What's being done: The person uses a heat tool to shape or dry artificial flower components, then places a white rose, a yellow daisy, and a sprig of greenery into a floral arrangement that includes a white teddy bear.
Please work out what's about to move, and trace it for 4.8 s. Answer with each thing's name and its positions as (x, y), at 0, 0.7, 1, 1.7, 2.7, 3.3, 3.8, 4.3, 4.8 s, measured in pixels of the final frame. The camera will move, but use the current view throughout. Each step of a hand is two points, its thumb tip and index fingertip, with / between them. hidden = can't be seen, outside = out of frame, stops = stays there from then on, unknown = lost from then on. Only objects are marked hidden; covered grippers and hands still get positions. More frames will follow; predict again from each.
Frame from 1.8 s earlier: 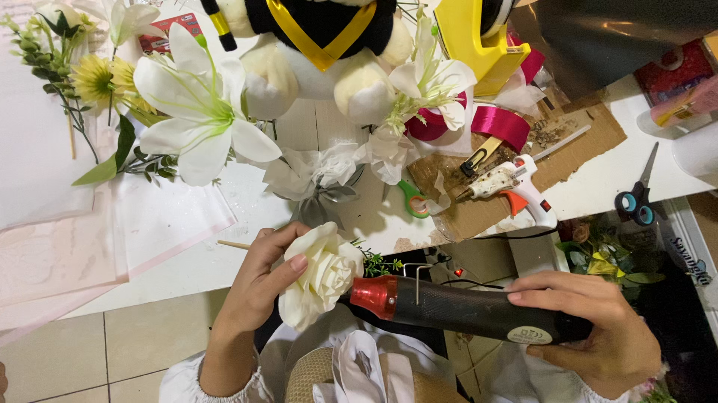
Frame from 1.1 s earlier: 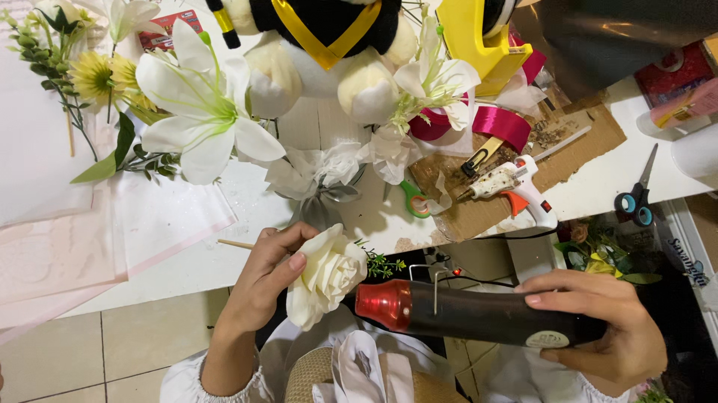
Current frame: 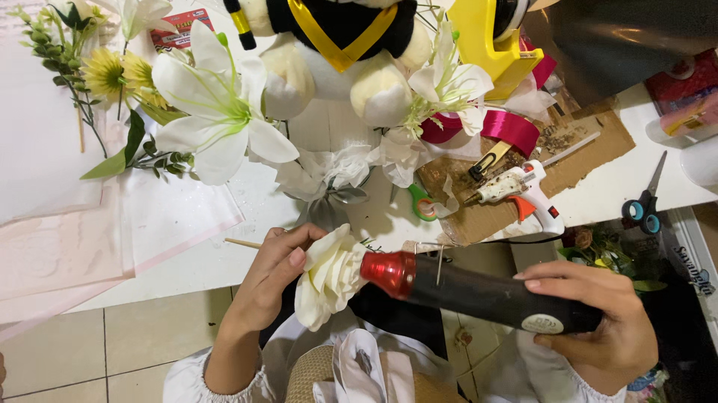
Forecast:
black heat gun with red nozzle: (480, 296) (487, 309) (499, 317) (492, 312) (580, 252) (638, 177) (624, 150) stops
white rose with greenery sprig: (330, 275) (332, 279) (331, 279) (329, 280) (330, 280) (335, 277) (326, 271) (269, 356) (374, 333)
left hand: (303, 251)/(330, 256) (303, 249)/(327, 260) (298, 248)/(327, 261) (294, 248)/(326, 263) (295, 246)/(326, 266) (302, 246)/(326, 258) (290, 241)/(324, 252) (198, 300)/(298, 318) (318, 334)/(404, 307)
right hand: (531, 337)/(528, 286) (541, 346)/(537, 294) (552, 358)/(544, 306) (542, 351)/(539, 303) (601, 356)/(624, 267) (603, 213)/(658, 192) (582, 186)/(637, 161) (565, 214)/(613, 177) (319, 317)/(384, 289)

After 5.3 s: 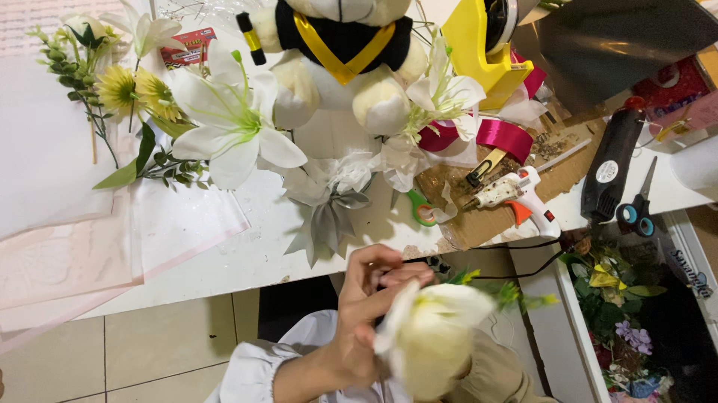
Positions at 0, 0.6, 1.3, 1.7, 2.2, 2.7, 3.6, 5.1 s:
white rose with greenery sprig: (432, 336) (658, 365) (450, 221) (450, 208) (401, 218) (379, 201) (366, 195) (337, 170)
left hand: (352, 335)/(416, 273) (376, 198)/(344, 144) (368, 232)/(356, 189) (367, 238)/(357, 188) (374, 226)/(356, 173) (371, 209)/(352, 172) (371, 243)/(351, 196) (336, 228)/(335, 214)
right hand: (451, 308)/(459, 320) (545, 291)/(558, 285) (386, 185)/(381, 165) (385, 179)/(383, 154) (362, 180)/(353, 164) (350, 167)/(348, 153) (368, 169)/(370, 148) (357, 211)/(365, 206)

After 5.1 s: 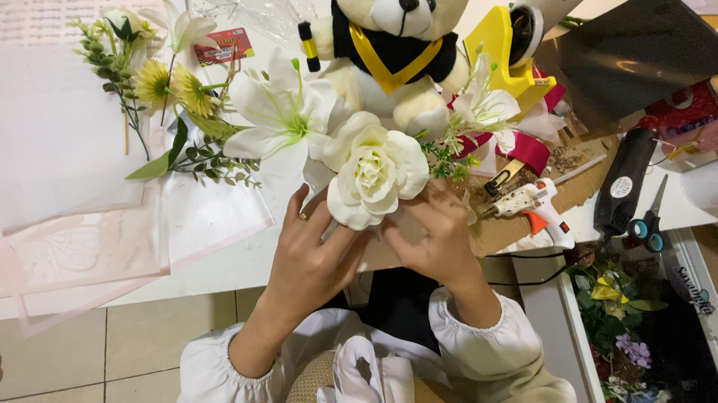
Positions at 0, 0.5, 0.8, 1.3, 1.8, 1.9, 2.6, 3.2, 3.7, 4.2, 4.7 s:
yellow daisy: (191, 90) (191, 90) (191, 90) (191, 90) (191, 90) (191, 90) (191, 90) (187, 162) (182, 256) (337, 247) (368, 308)
left hand: (366, 226)/(366, 213) (322, 219)/(319, 230) (331, 203)/(325, 198) (310, 195)/(314, 167) (309, 228)/(315, 229) (349, 289)/(354, 282) (211, 138)/(224, 140) (174, 90)/(186, 89) (237, 293)/(251, 282) (302, 298)/(273, 266) (370, 306)/(343, 333)
right hand: (384, 212)/(392, 207) (465, 191)/(473, 184) (408, 196)/(426, 170) (438, 199)/(447, 180) (435, 223)/(436, 216) (403, 273)/(400, 261) (347, 332)/(353, 325) (361, 327)/(364, 315) (380, 339)/(353, 337) (366, 317)/(346, 305) (374, 320)/(370, 307)

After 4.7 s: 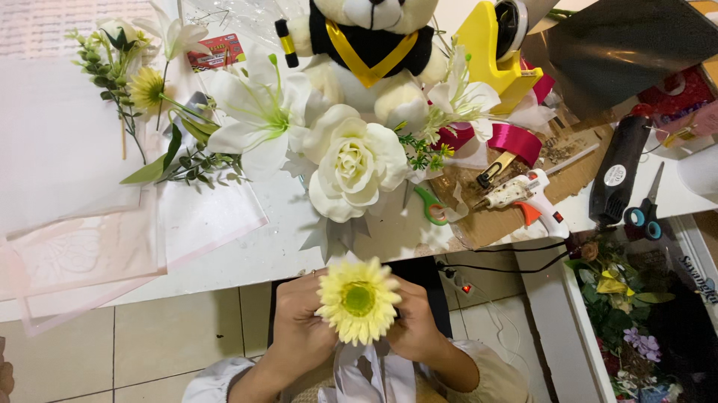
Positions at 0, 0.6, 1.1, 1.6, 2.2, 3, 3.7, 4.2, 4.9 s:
black heat gun with red nozzle: (620, 166) (620, 166) (624, 160) (699, 193) (532, 350) (517, 343) (507, 345) (521, 333) (511, 339)
yellow daisy: (358, 299) (392, 305) (417, 279) (403, 266) (400, 298) (388, 290) (381, 288) (385, 284) (384, 278)
left hand: (359, 295)/(333, 323) (385, 305)/(381, 304) (394, 278)/(395, 289) (381, 278)/(379, 240) (369, 293)/(366, 258) (360, 288)/(367, 271) (349, 291)/(357, 263) (351, 285)/(361, 259) (357, 283)/(360, 268)
right hand: (367, 312)/(364, 300) (397, 304)/(383, 287) (583, 182)/(639, 167) (690, 251)/(681, 211) outside/(568, 335) outside/(547, 334) outside/(541, 333) (594, 397)/(555, 325) (579, 384)/(540, 332)

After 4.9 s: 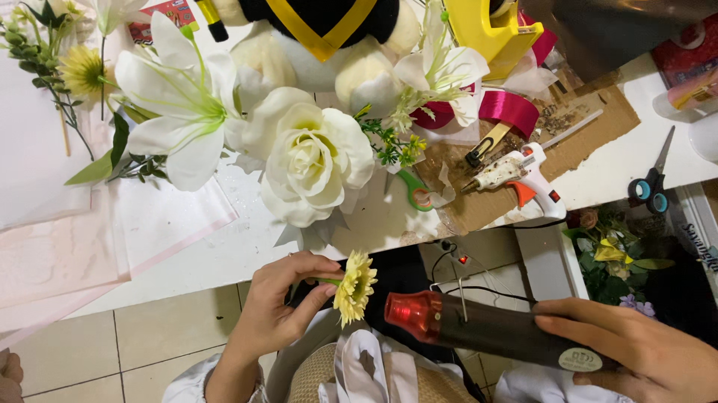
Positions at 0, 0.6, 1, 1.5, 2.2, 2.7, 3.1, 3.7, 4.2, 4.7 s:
black heat gun with red nozzle: (501, 334) (485, 315) (472, 308) (487, 318) (489, 312) (485, 329) (480, 327) (500, 315) (497, 319) (494, 317)
yellow daisy: (356, 288) (332, 280) (328, 278) (341, 290) (344, 294) (338, 292) (341, 289) (347, 275) (347, 283) (345, 281)
left hand: (333, 285)/(336, 268) (345, 308)/(307, 296) (323, 287)/(311, 294) (322, 299)/(318, 303) (326, 268)/(309, 297) (311, 290)/(317, 301) (299, 281)/(319, 300) (329, 277)/(331, 276) (327, 284)/(331, 279) (321, 287)/(333, 276)
right hand: (573, 373)/(533, 319) (540, 357)/(510, 301) (528, 347)/(500, 296) (541, 358)/(512, 303) (545, 355)/(515, 303) (540, 362)/(506, 314) (534, 360)/(500, 312) (553, 356)/(528, 301) (552, 363)/(525, 310) (548, 360)/(519, 306)

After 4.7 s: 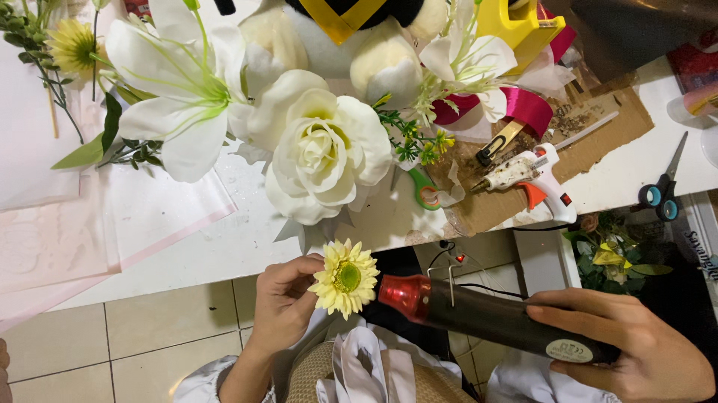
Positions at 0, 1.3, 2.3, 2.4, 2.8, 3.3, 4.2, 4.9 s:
black heat gun with red nozzle: (498, 320) (489, 339) (488, 337) (487, 336) (490, 325) (492, 324) (494, 321) (490, 331)
right hand: (552, 366)/(525, 310) (546, 378)/(520, 325) (544, 376)/(517, 324) (544, 375)/(517, 324) (546, 367)/(519, 315) (546, 366)/(521, 313) (547, 365)/(524, 311) (546, 370)/(520, 319)

